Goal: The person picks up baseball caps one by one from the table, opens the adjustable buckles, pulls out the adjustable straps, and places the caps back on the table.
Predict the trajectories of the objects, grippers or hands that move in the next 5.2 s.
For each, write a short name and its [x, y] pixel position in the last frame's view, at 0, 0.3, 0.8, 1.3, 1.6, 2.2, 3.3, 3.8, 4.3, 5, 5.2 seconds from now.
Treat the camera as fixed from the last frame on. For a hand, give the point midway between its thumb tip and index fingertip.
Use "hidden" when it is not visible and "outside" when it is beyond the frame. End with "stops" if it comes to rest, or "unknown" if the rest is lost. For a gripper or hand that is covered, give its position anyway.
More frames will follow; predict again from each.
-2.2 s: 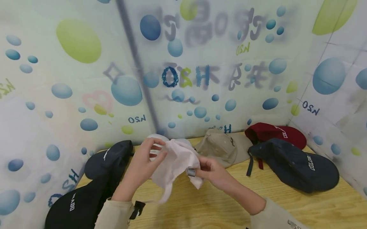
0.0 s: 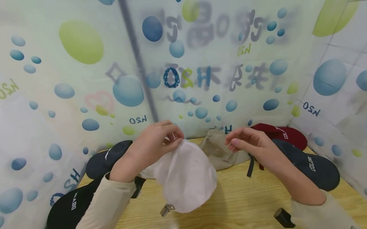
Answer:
pale pink baseball cap: [188, 177] [200, 177] [218, 183] [226, 182] [222, 190] [239, 191] [227, 200] stops
black baseball cap: [75, 205] [75, 205] [75, 205] [75, 205] [75, 205] [75, 205] [75, 205] [75, 205] [75, 205] [87, 210] [87, 208]
left hand: [179, 142] [196, 139] [220, 149] [212, 169] [203, 181] [222, 184] [196, 173] [172, 170] [138, 173] [106, 186] [98, 185]
right hand: [227, 140] [240, 125] [244, 119] [237, 129] [235, 133] [233, 137] [216, 142] [208, 147] [197, 148] [183, 150] [180, 153]

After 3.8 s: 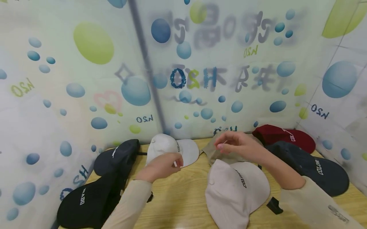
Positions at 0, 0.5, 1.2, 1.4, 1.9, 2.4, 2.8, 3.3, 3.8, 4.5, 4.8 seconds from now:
black baseball cap: [92, 200] [92, 200] [97, 203] [98, 202] [100, 193] [115, 181] [140, 173] [162, 171] [183, 165] [192, 149] [191, 149]
left hand: [177, 169] [145, 171] [113, 183] [106, 182] [84, 169] [99, 158] [128, 145] [153, 143] [167, 141] [188, 167] [186, 164]
right hand: [214, 147] [202, 147] [189, 150] [185, 152] [181, 155] [174, 156] [165, 153] [179, 154] [197, 144] [203, 139] [202, 140]

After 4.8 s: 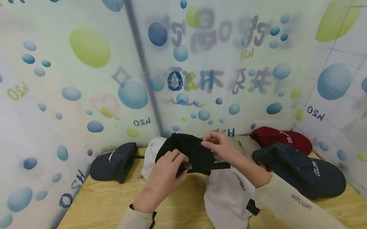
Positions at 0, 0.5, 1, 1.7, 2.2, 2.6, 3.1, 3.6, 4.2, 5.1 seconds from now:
black baseball cap: [187, 151] [183, 148] [182, 148] [180, 149] stops
left hand: [183, 167] [181, 162] [180, 162] [176, 163] [172, 167] [175, 166] [175, 163] [173, 164] [163, 161] [170, 161]
right hand: [200, 143] [187, 158] [186, 161] [181, 162] [181, 163] [181, 162] [181, 161] stops

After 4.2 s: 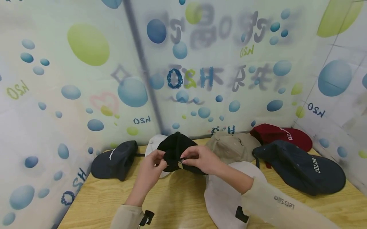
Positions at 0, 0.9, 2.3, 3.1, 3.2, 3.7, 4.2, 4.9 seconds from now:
black baseball cap: [177, 149] [178, 148] [177, 148] [176, 150] [176, 150] [174, 151] [174, 163] [166, 168]
left hand: [164, 160] [170, 159] [169, 159] [155, 159] [154, 159] [148, 158] [141, 156] [126, 160]
right hand: [179, 161] [178, 159] [179, 159] [184, 159] [184, 159] [181, 161] [176, 168] [170, 178]

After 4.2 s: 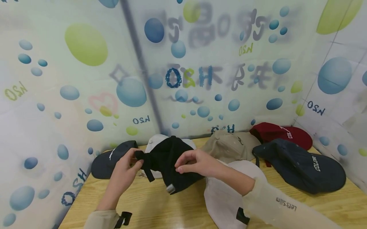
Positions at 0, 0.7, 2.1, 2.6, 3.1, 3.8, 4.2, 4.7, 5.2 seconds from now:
black baseball cap: [172, 163] [165, 168] [159, 200] stops
navy baseball cap: [109, 160] [109, 160] [109, 160] [109, 160] [122, 160] [125, 158] [121, 157] [118, 150] [138, 133]
left hand: [140, 157] [125, 161] [99, 183] [105, 167] [121, 154] [115, 155] [102, 150] [93, 135] [110, 120]
right hand: [175, 168] [169, 178] [178, 198] [181, 192] [186, 178] [198, 165] [202, 164] [199, 164] [182, 153]

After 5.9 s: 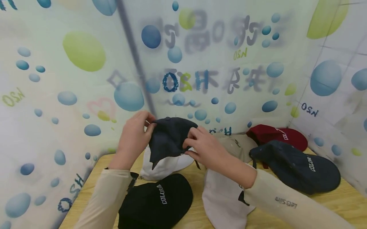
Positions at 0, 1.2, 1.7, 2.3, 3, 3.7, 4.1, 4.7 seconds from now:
navy baseball cap: [171, 137] [177, 146] [173, 145] [172, 147] [172, 148] [172, 146] [175, 149] [175, 149]
left hand: [151, 123] [186, 168] [184, 164] [183, 167] [179, 166] [178, 163] [171, 163] [175, 165]
right hand: [181, 151] [192, 157] [189, 160] [188, 163] [186, 163] stops

